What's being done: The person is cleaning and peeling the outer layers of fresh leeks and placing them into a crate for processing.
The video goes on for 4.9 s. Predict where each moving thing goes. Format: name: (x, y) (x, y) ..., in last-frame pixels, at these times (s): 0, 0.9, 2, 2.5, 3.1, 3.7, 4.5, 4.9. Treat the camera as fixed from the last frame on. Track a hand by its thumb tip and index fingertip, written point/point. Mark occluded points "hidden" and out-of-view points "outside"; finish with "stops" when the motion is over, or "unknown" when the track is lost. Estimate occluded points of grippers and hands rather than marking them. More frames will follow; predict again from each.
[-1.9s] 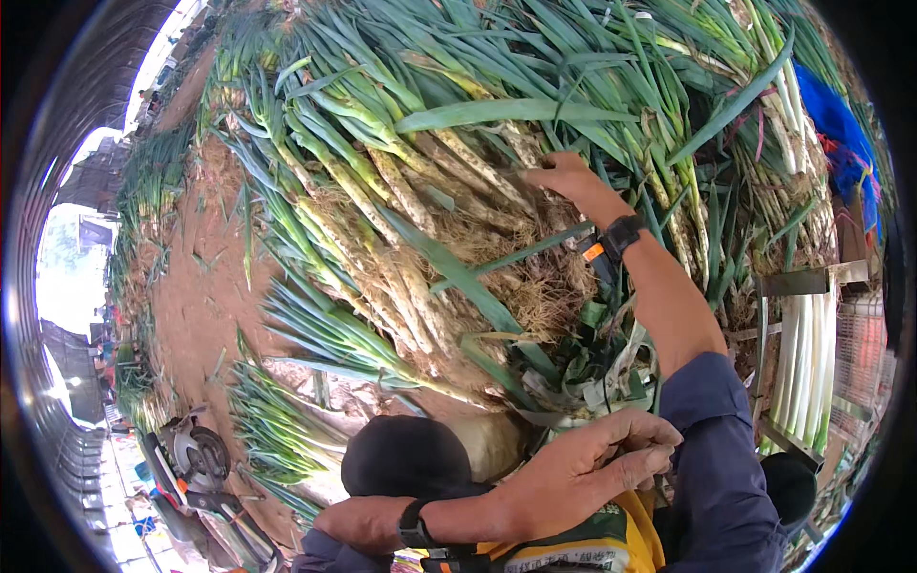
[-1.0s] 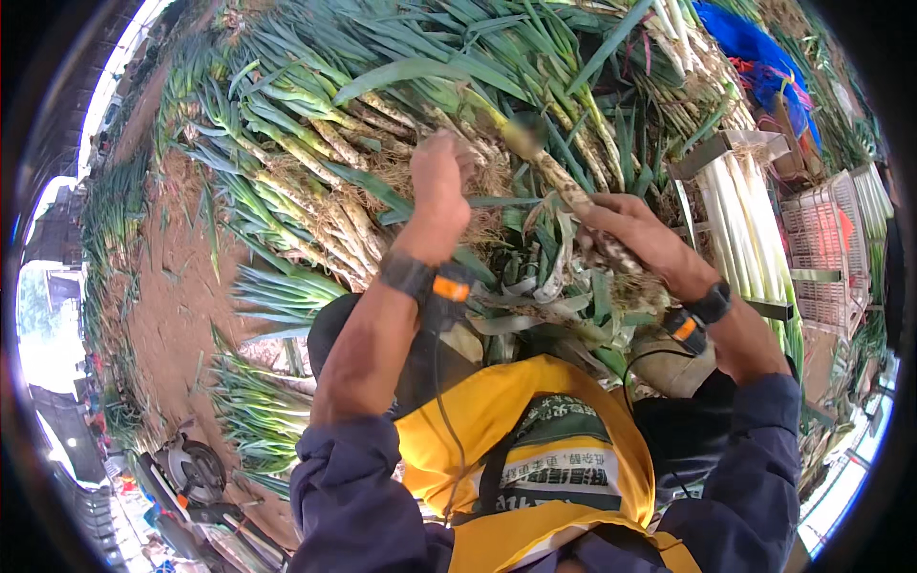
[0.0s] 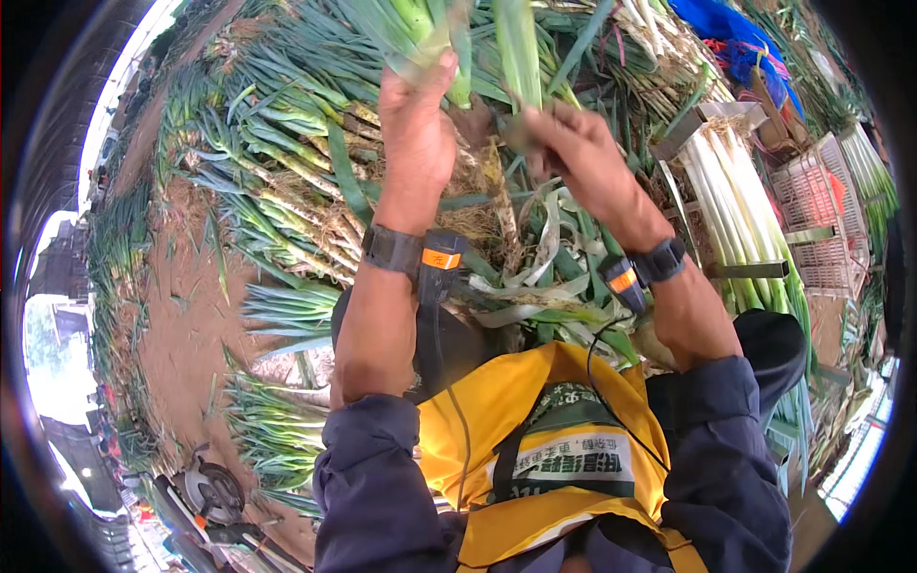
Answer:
leek with green leaves and white stalk: (461, 100) (455, 118) (426, 107) (460, 126) (473, 143) (469, 134) (386, 121) (433, 132)
left hand: (451, 60)/(434, 37) (395, 65)/(432, 51) (404, 83)/(380, 61) (438, 94)/(403, 59) (462, 105)/(436, 68) (452, 88)/(444, 74) (353, 71)/(324, 50) (398, 71)/(386, 47)
right hand: (535, 117)/(526, 137) (458, 109)/(457, 88) (537, 216)/(546, 213) (494, 143)/(495, 127) (471, 162)/(482, 149) (504, 148)/(506, 138) (618, 284)/(621, 275) (491, 139)/(487, 107)

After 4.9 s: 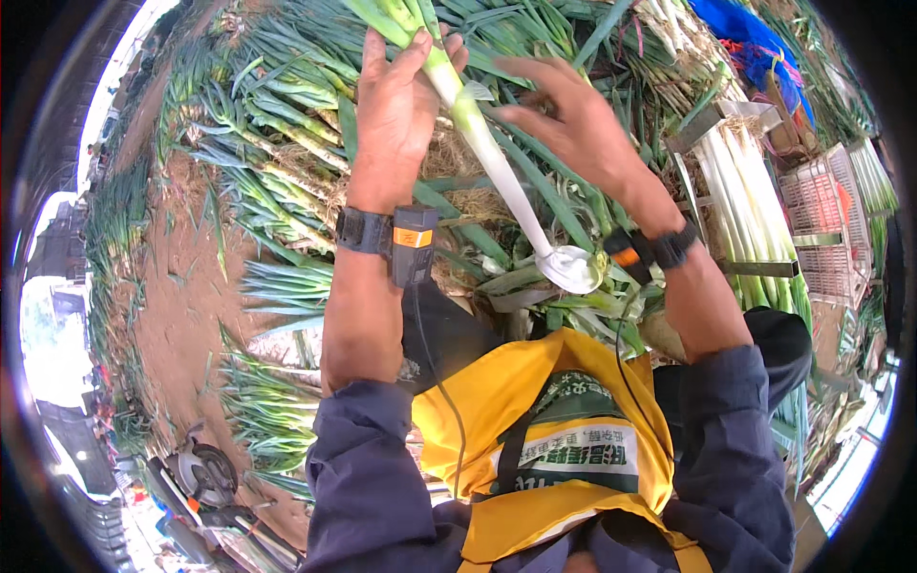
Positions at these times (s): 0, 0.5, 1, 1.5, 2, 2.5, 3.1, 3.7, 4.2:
leek with green leaves and white stalk: (458, 103) (438, 90) (489, 95) (490, 112) (486, 121) (421, 107) (387, 111) (404, 139) (380, 73)
left hand: (427, 38)/(414, 15) (402, 32)/(400, 11) (444, 41)/(468, 31) (462, 53)/(458, 41) (455, 47)/(454, 37) (347, 36)/(335, 43) (285, 78)/(325, 59) (311, 104)/(330, 97) (271, 84)/(285, 86)
right hand: (519, 115)/(516, 82) (622, 147)/(619, 127) (498, 52)/(494, 63) (553, 91)/(552, 75) (507, 179)/(510, 163) (593, 296)/(602, 289) (541, 224)/(523, 211) (682, 335)/(670, 329) (636, 248)/(636, 243)

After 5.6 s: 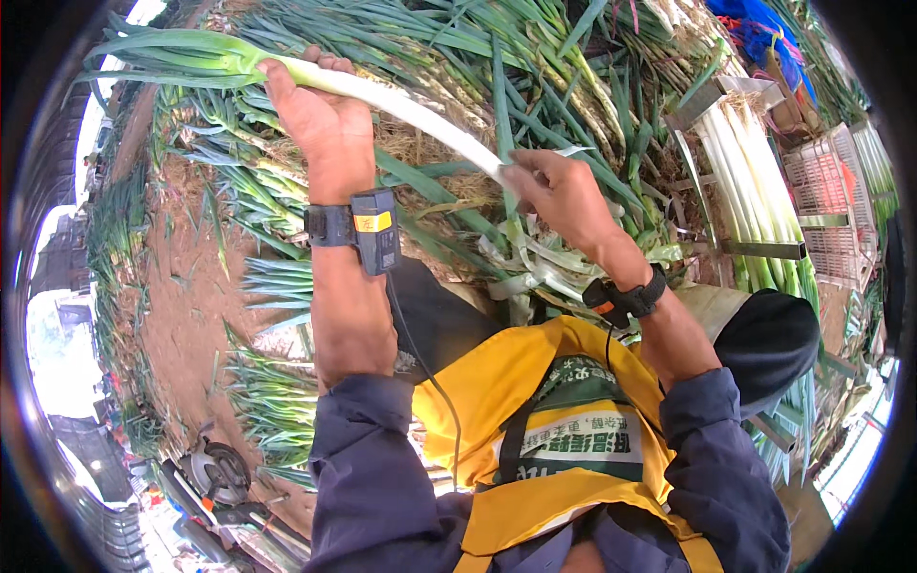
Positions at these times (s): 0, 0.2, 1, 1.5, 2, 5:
leek with green leaves and white stalk: (344, 86) (351, 78) (356, 91) (496, 67) (792, 40) (496, 44)
left hand: (263, 68)/(298, 54) (274, 64)/(299, 54) (265, 84)/(289, 70) (413, 40)/(446, 33) (567, 56)/(584, 64) (365, 35)/(408, 18)
right hand: (519, 181)/(523, 177) (516, 179)/(518, 168) (697, 150)/(695, 149) (555, 75)/(519, 89) (819, 52)/(803, 46) (542, 59)/(508, 74)

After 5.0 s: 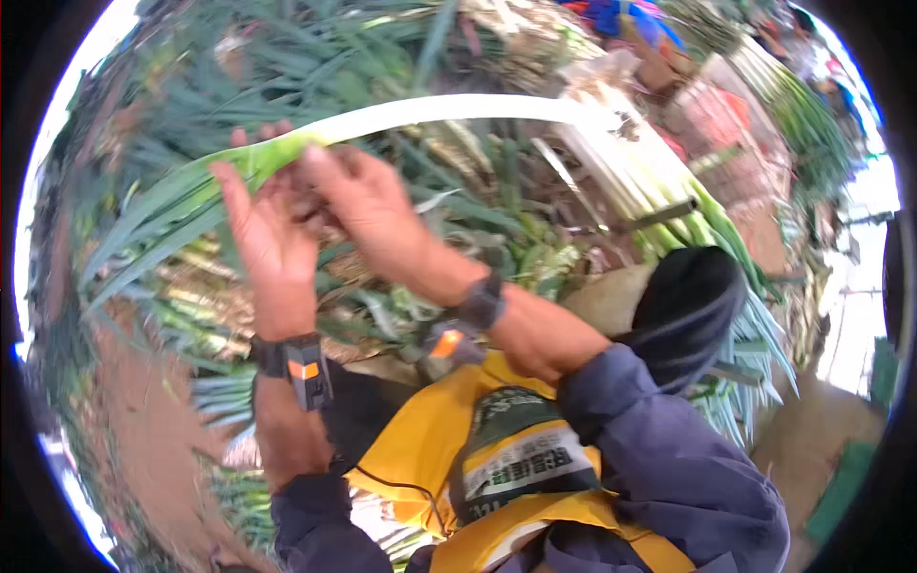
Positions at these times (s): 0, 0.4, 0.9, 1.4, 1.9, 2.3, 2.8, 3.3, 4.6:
leek with green leaves and white stalk: (318, 135) (618, 2) (834, 136) (681, 181) (659, 163) stops
leek with green leaves and white stalk: hidden hidden hidden hidden hidden (262, 193) (262, 194) (285, 188) (395, 167)
left hand: (196, 181)/(233, 143) (405, 137)/(408, 123) (458, 172)/(461, 173) (458, 194)/(460, 194) (484, 206)/(488, 202) (483, 223)/(494, 214) (384, 277)/(401, 250) (412, 255)/(425, 240) (294, 91)/(308, 80)
right hand: (339, 150)/(324, 170) outside (838, 162)/(840, 158) (698, 221)/(702, 220) (707, 186)/(704, 171) (526, 100)/(525, 91) (353, 208)/(360, 194) (409, 218)/(413, 207) (601, 300)/(586, 293)

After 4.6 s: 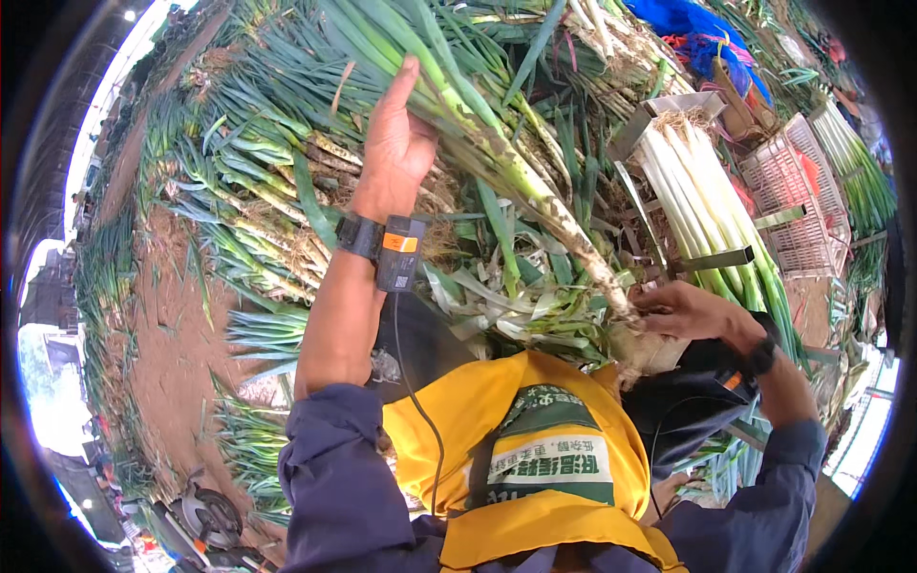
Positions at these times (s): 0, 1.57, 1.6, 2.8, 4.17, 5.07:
leek with green leaves and white stalk: (494, 150) (424, 151) (421, 152) (430, 122) (368, 171) (370, 141)
left hand: (407, 65)/(419, 58) (405, 100)/(391, 81) (405, 100)/(391, 80) (401, 141)/(392, 145) (365, 119)/(335, 107) (354, 115)/(343, 101)
right hand: (646, 325)/(634, 315) (439, 146)/(454, 133) (437, 146)/(450, 134) (446, 123)/(451, 92) (411, 168)/(421, 159) (393, 155)/(407, 132)

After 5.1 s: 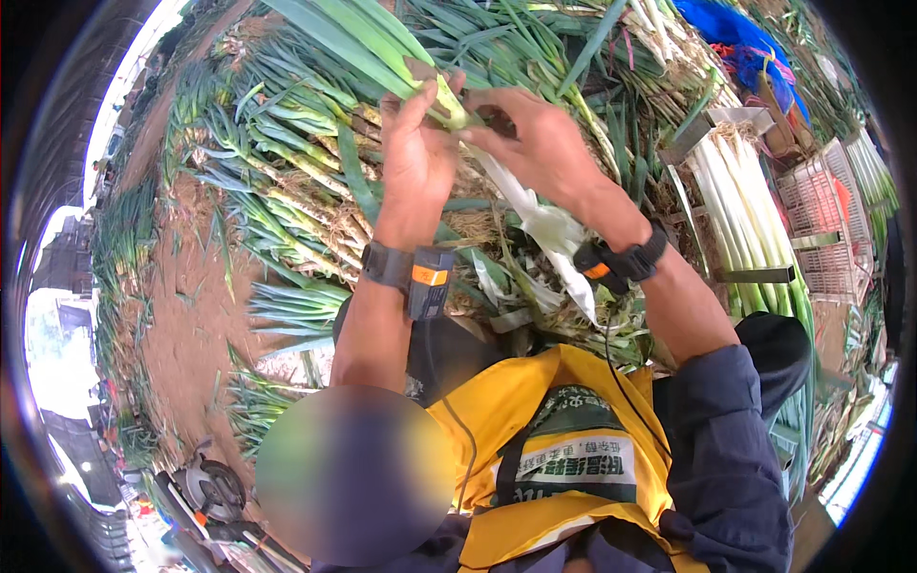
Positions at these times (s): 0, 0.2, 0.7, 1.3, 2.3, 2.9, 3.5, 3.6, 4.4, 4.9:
leek with green leaves and white stalk: (451, 115) (464, 109) (513, 144) (444, 121) (391, 130) (364, 126) (433, 116) (447, 121) (416, 126) (454, 134)
left hand: (430, 86)/(414, 70) (441, 88)/(439, 73) (493, 110)/(495, 110) (382, 67)/(398, 68) (304, 76)/(350, 41) (302, 89)/(350, 55) (372, 80)/(425, 54) (387, 80)/(443, 62) (342, 80)/(405, 47) (396, 68)/(425, 45)
right hand: (470, 133)/(484, 111) (469, 131)/(488, 123) (572, 107)/(551, 123) (508, 208)/(504, 188) (517, 169)/(506, 140) (564, 218)/(561, 243) (520, 151)/(521, 139) (481, 125)/(489, 121) (607, 168)/(610, 152) (467, 155)/(475, 134)

